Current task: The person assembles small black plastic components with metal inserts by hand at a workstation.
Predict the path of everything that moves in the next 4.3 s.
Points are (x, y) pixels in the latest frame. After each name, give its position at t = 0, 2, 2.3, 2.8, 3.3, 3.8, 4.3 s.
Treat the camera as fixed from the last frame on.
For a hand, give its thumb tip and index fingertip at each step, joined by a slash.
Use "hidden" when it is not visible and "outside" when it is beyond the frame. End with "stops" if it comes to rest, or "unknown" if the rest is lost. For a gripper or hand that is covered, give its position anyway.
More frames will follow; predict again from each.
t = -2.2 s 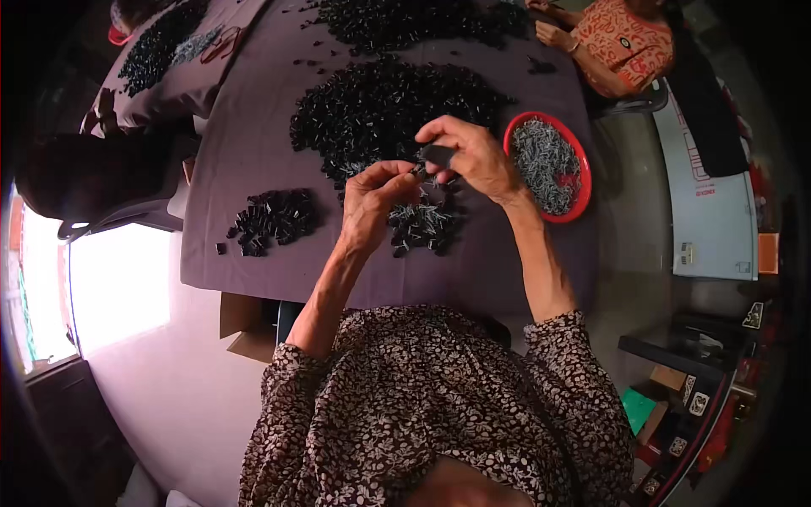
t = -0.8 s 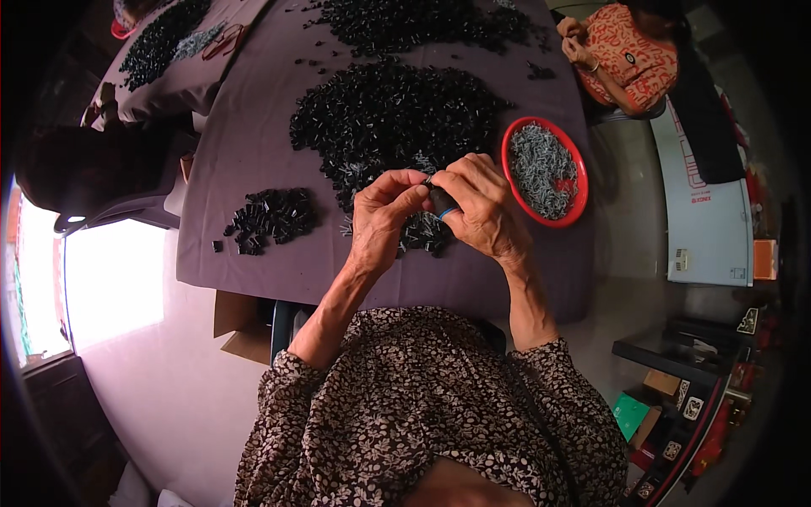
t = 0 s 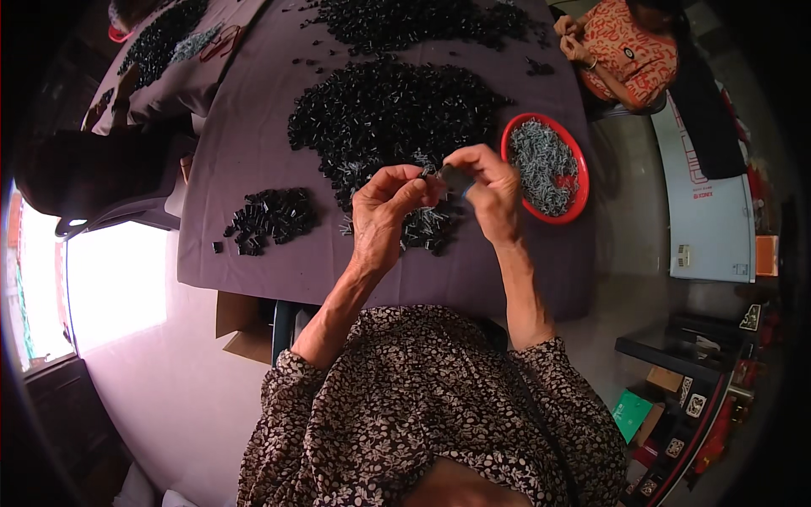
small black plastic clip: (424, 175) (430, 215) (426, 238) (419, 235) hidden hidden hidden
left hand: (421, 178)/(423, 171) (425, 209)/(427, 215) (428, 238)/(429, 242) (415, 230)/(418, 235) (285, 207)/(280, 198) (293, 206)/(287, 193) (428, 231)/(426, 218)
right hand: (453, 174)/(448, 166) (442, 223)/(436, 208) (433, 255)/(437, 241) (430, 245)/(431, 236) (479, 191)/(482, 169) (478, 199)/(470, 186) (461, 196)/(456, 186)

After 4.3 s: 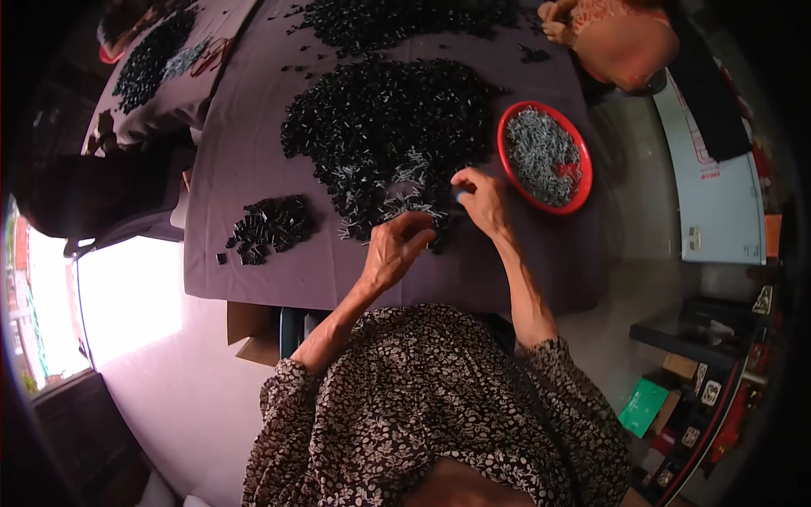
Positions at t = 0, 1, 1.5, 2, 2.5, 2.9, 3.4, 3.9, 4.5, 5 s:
small black plastic clip: hidden (393, 194) (394, 199) (393, 197) (397, 199) (399, 198) (414, 194) (423, 188) (433, 192) (427, 184)
left hand: (429, 230)/(427, 216) (388, 202)/(391, 194) (389, 203)/(391, 196) (388, 202)/(390, 195) (392, 202)/(394, 196) (393, 201)/(397, 193) (409, 197)/(415, 189) (417, 191)/(424, 185) (425, 200)/(428, 190) (418, 189)/(423, 183)
right hand: (462, 191)/(456, 182) (422, 185)/(427, 181) (434, 184)/(430, 180) (432, 178)/(435, 180) (442, 181)/(438, 179) (436, 182)/(436, 179) (443, 195)/(436, 187) (443, 185)/(437, 177) (435, 172)/(440, 180) (436, 172)/(433, 175)

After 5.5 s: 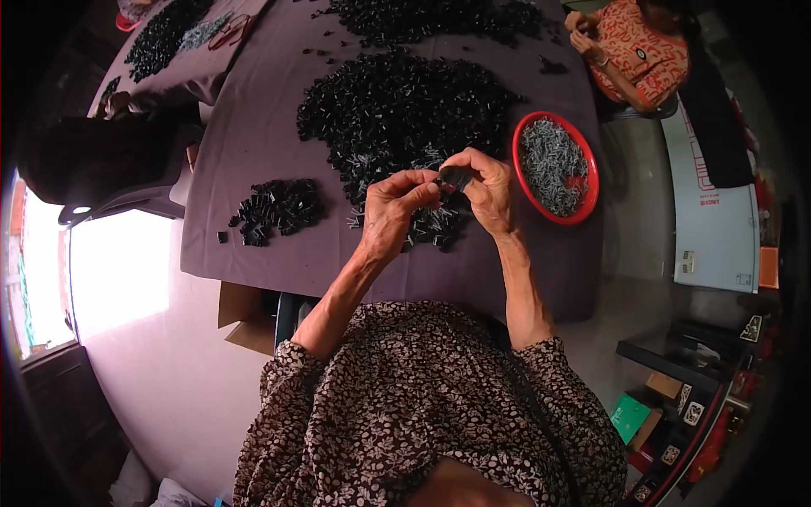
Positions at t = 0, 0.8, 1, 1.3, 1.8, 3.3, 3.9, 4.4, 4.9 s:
small black plastic clip: (438, 183) (431, 159) (430, 157) (429, 164) (421, 172) (444, 174) (439, 172) (447, 203) (435, 240)
left hand: (434, 185)/(438, 178) (433, 165)/(436, 162) (425, 162)/(429, 160) (421, 168)/(426, 167) (418, 175)/(423, 174) (441, 181)/(443, 174) (432, 173)/(437, 174) (442, 204)/(444, 208) (433, 241)/(434, 244)
right hand: (446, 169)/(445, 172) (452, 158)/(445, 152) (458, 160)/(446, 145) (455, 185)/(452, 188) (467, 192)/(464, 183) (476, 185)/(452, 167) (451, 188)/(447, 171) (456, 219)/(454, 207) (443, 253)/(444, 243)

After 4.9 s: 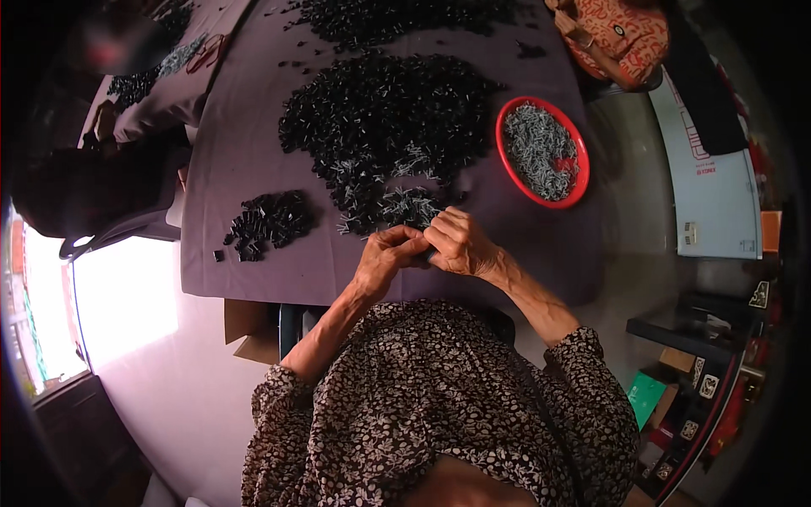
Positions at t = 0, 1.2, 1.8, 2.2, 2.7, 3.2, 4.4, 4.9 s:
left hand: (423, 238)/(425, 241) (374, 242)/(373, 235) (416, 264)/(417, 258) (417, 266)/(417, 260) (420, 262)/(420, 255) (430, 236)/(430, 225) (409, 222)/(410, 221) (400, 225)/(399, 224)
right hand: (436, 250)/(435, 239) (479, 196)/(466, 185) (470, 194)/(459, 184) (466, 202)/(462, 192) (463, 204)/(456, 192) (464, 204)/(449, 191) (439, 190)/(429, 181) (447, 184)/(439, 178)

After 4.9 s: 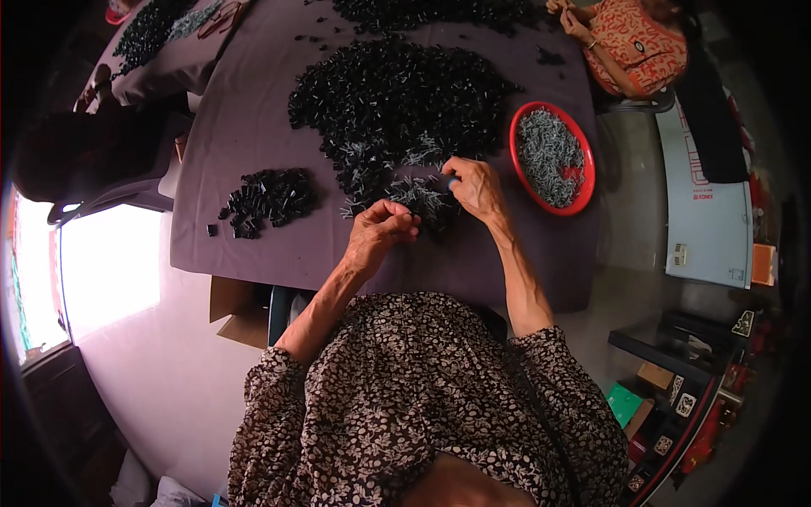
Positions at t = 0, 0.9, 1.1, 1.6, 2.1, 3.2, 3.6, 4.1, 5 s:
small black plastic clip: (412, 214) (415, 207) (417, 202) (429, 192) (430, 193) (417, 217) (423, 220) (420, 202) (451, 181)
left hand: (406, 215)/(406, 214) (410, 208)/(410, 206) (411, 202)/(413, 199) (420, 194)/(425, 188) (424, 201)/(426, 196) (411, 222)/(414, 215) (418, 221)/(419, 218) (414, 205)/(415, 200) (441, 185)/(445, 179)
right hand: (457, 179)/(450, 172) (449, 179)/(446, 174) (456, 181)/(454, 175) (457, 202)/(444, 185) (456, 202)/(438, 178) (440, 220)/(422, 203) (484, 191)/(476, 178) (461, 180)/(459, 175) (477, 183)/(471, 170)

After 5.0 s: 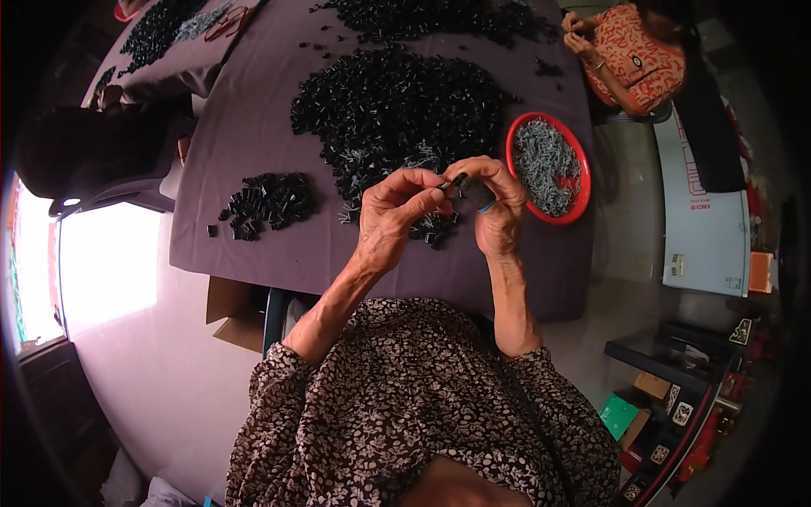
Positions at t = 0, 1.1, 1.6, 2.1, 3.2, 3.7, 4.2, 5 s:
small black plastic clip: (446, 188) (444, 187) (439, 183) (432, 176) (422, 232) (427, 238) (433, 242) (434, 231)
left hand: (437, 192)/(440, 186) (437, 192)/(438, 184) (438, 189)/(438, 182) (424, 176)/(430, 182) (418, 228)/(421, 235) (424, 234)/(426, 241) (431, 239)/(432, 244) (422, 237)/(436, 232)
right hand: (471, 190)/(465, 177) (479, 190)/(453, 176) (462, 180)/(446, 174) (450, 188)/(438, 168) (425, 246)/(428, 232) (431, 254)/(436, 241) (438, 255)/(445, 244) (443, 240)/(451, 231)

